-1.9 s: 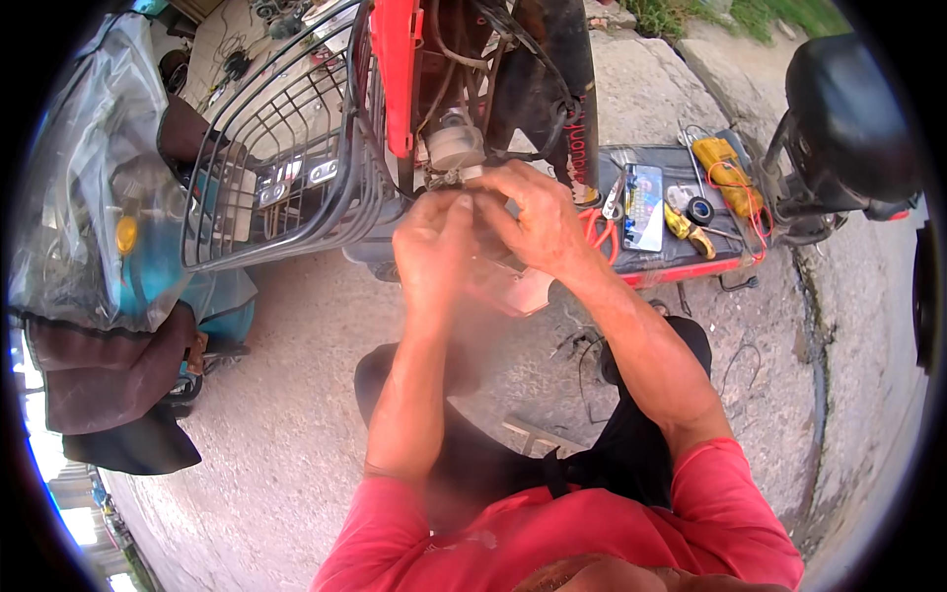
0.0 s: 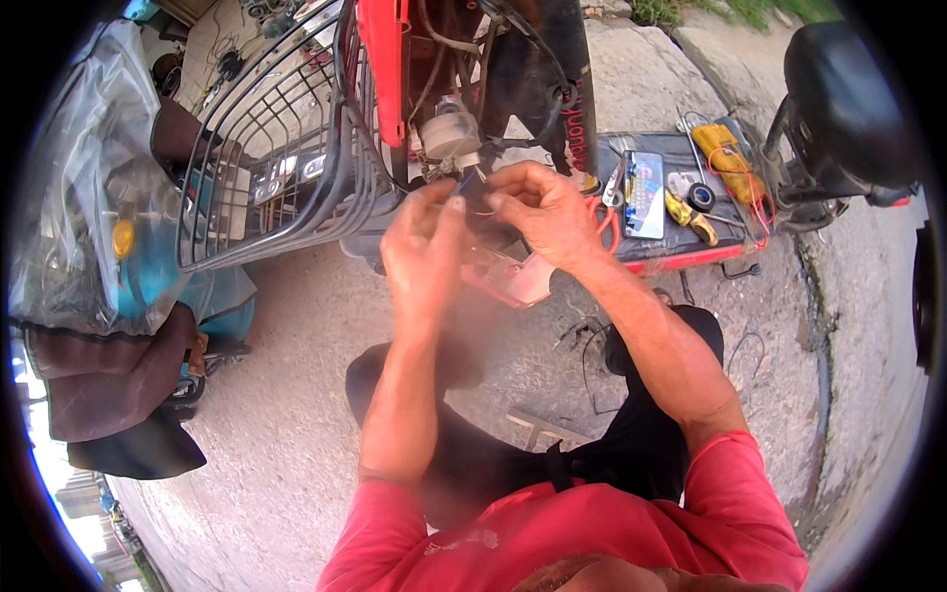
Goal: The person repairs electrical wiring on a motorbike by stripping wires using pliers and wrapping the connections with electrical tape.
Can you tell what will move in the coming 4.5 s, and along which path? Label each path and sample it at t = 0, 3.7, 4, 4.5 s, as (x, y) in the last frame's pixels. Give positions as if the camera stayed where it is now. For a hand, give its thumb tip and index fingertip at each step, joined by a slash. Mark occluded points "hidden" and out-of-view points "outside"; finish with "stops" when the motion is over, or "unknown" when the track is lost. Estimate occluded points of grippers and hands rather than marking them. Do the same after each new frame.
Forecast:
orange-handled scissors: (605, 213) (575, 270) (556, 323) (487, 325)
left hand: (454, 201)/(451, 187) (574, 282)/(558, 251) (549, 352)/(552, 296) (507, 369)/(500, 296)
right hand: (489, 201)/(488, 185) (598, 162)/(590, 151) (540, 181)/(535, 165) (504, 189)/(499, 168)

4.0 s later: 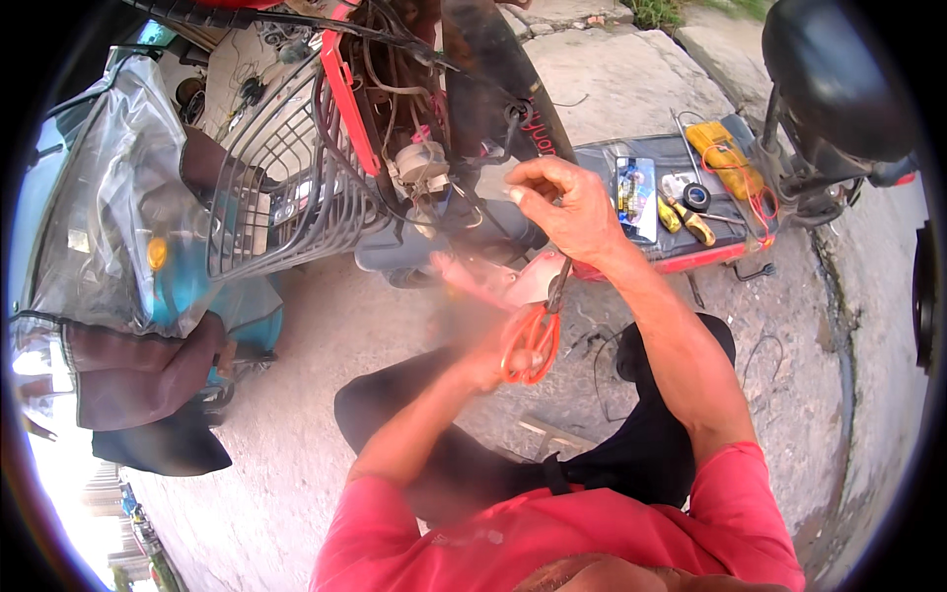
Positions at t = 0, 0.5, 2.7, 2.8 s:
orange-handled scissors: (540, 326) (471, 326) (455, 274) (456, 274)
thin electrical wires: (463, 200) (462, 191) (444, 190) (443, 190)
left hand: (540, 354)/(548, 302) (493, 368)/(490, 302) (464, 286)/(443, 251) (464, 287)/(443, 252)
right hand: (516, 194)/(512, 179) (483, 203)/(478, 185) (456, 195)/(466, 187) (456, 195)/(468, 187)

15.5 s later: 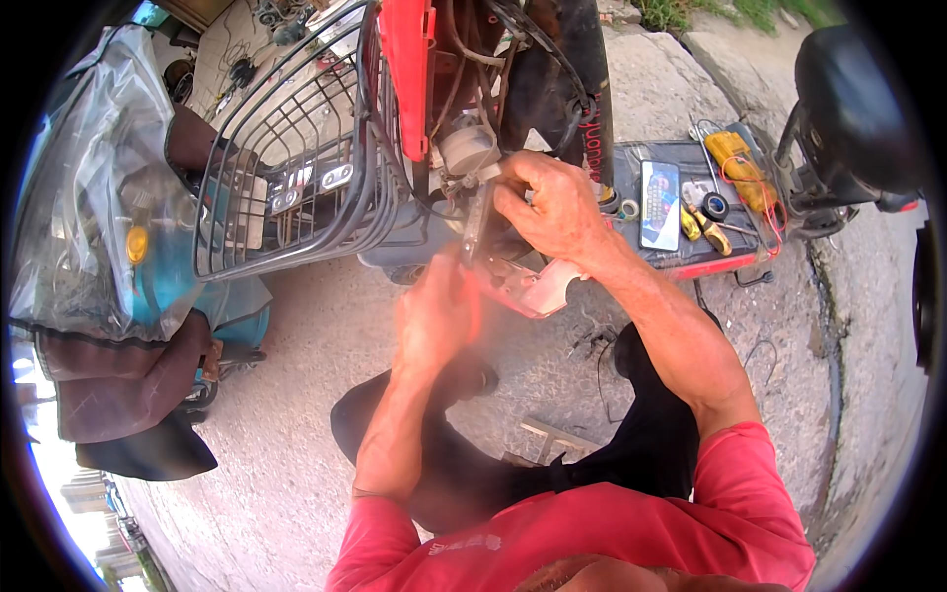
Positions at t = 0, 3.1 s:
orange-handled scissors: (468, 269) (548, 340)
left hand: (472, 282)/(452, 243) (538, 349)/(544, 321)

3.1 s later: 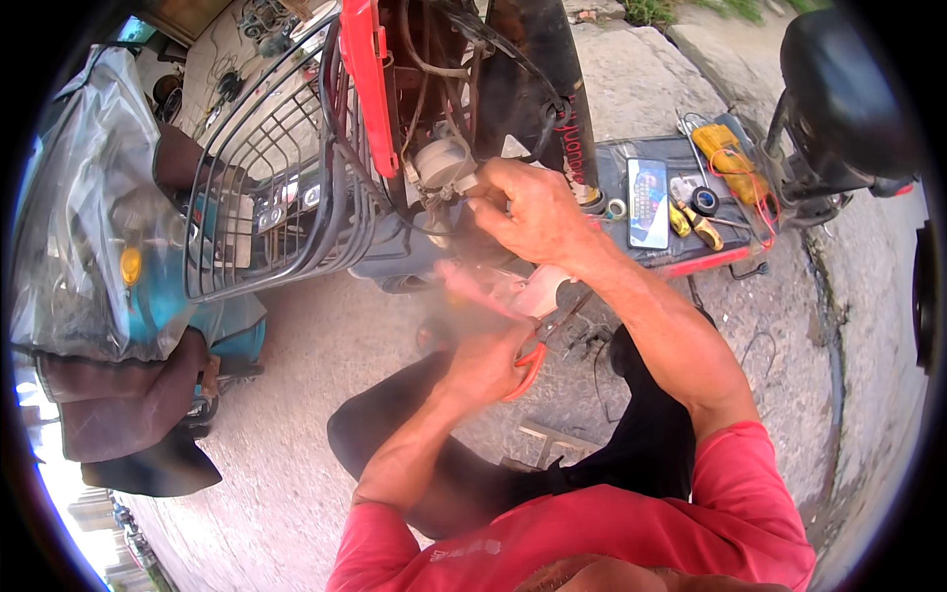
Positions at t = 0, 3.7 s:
orange-handled scissors: (536, 346) (551, 375)
left hand: (529, 354)/(534, 325) (460, 213)/(452, 201)

